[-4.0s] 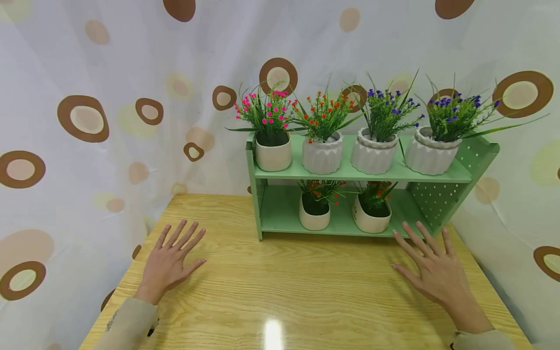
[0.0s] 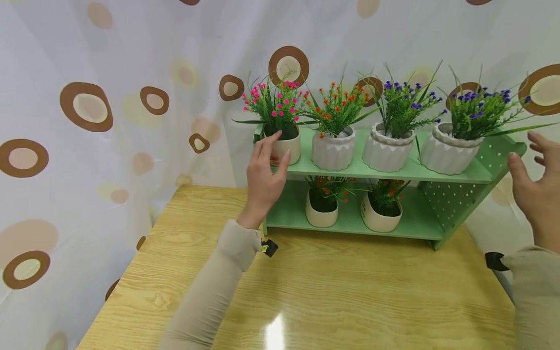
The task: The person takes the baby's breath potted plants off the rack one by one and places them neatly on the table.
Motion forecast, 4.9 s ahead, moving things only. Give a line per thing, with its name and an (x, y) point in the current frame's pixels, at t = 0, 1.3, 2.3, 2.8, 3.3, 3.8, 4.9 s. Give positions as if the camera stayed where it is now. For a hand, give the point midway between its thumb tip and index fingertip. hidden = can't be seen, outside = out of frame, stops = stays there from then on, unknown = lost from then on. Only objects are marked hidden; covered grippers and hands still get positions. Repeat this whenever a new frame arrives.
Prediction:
pink flowers in smooth cream pot: (281, 135) (281, 140) (282, 146) (282, 149) (280, 158) (277, 172) (251, 213)
left hand: (292, 143) (293, 151) (293, 160) (290, 164) (287, 175) (281, 193) (256, 230)

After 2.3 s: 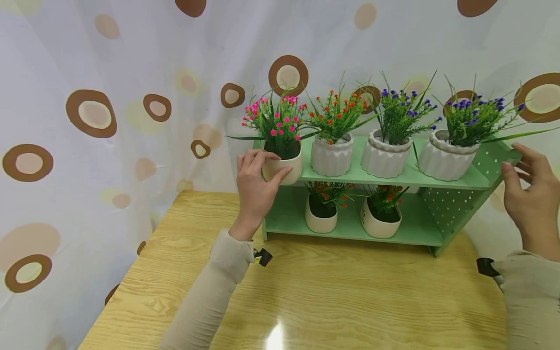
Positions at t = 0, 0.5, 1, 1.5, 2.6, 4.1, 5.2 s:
pink flowers in smooth cream pot: (282, 152) (281, 154) (279, 163) (275, 177) (250, 217) (232, 213) (238, 221)
left hand: (292, 165) (290, 169) (286, 180) (281, 197) (255, 234) (240, 224) (245, 232)

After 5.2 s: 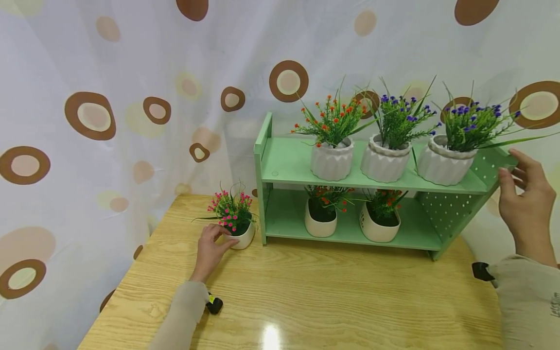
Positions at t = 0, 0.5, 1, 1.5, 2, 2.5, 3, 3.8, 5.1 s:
orange flowers in ribbed white pot: (332, 147) (332, 147) (332, 147) (332, 147) (332, 147) (332, 146) (333, 147) (326, 153) (226, 194)
left hand: (243, 236) (244, 235) (289, 200) (322, 161) (331, 154) (332, 153) (332, 152) (324, 160) (234, 205)

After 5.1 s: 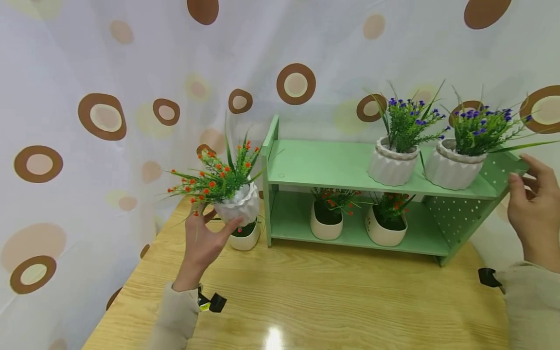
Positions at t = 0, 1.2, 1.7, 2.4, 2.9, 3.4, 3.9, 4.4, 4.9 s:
orange flowers in ribbed white pot: (233, 194) (187, 203) (188, 212) (191, 217) (195, 220) (198, 220) (199, 222) stops
left hand: (241, 206) (195, 210) (196, 218) (200, 223) (203, 224) stops

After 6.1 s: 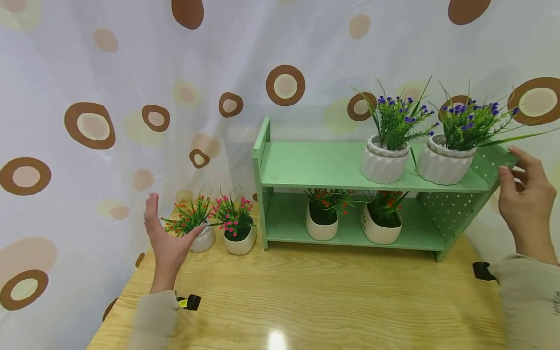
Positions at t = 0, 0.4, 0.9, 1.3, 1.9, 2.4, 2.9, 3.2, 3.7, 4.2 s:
purple flowers in ribbed white pot: (387, 147) (387, 147) (387, 147) (387, 147) (387, 148) (386, 149) (385, 155) (382, 154) (367, 146) (349, 157)
left hand: (192, 210) (270, 186) (355, 161) (383, 155) (388, 157) (387, 158) (385, 162) (381, 164) (367, 156) (350, 167)

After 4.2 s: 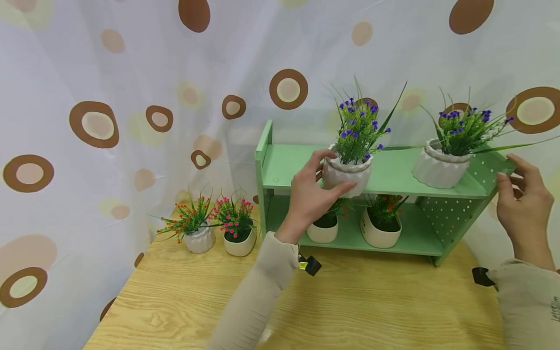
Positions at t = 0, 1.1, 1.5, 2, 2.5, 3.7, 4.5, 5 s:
purple flowers in ribbed white pot: (349, 160) (285, 203) (262, 212) (236, 230) (215, 242) (183, 256) (181, 263) (181, 264)
left hand: (350, 170) (287, 211) (265, 220) (240, 237) (221, 248) (188, 261) (185, 268) (183, 268)

